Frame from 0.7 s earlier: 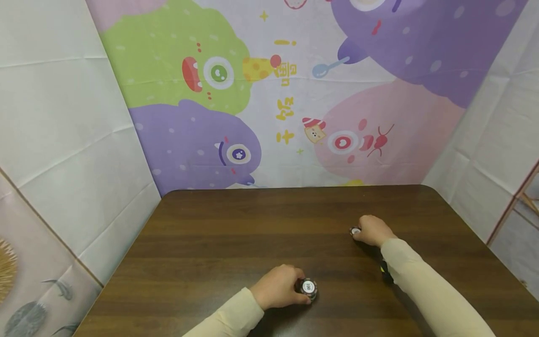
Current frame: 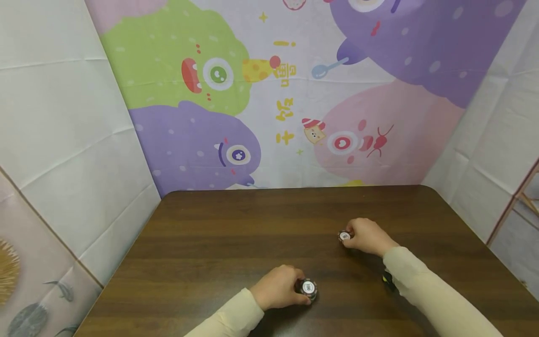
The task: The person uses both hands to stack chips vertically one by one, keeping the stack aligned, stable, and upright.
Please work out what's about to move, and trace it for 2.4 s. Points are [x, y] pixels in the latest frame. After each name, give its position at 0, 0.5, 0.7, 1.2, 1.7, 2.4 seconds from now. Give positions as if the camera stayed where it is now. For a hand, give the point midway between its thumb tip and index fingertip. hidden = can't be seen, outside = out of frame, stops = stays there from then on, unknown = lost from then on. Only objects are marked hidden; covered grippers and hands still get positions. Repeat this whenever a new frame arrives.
dark poker chip with white center: [345, 236] [328, 252] [321, 261] [313, 276] [309, 284] [308, 286]
right hand: [339, 234] [323, 249] [318, 257] [310, 272] [306, 279] [305, 281]

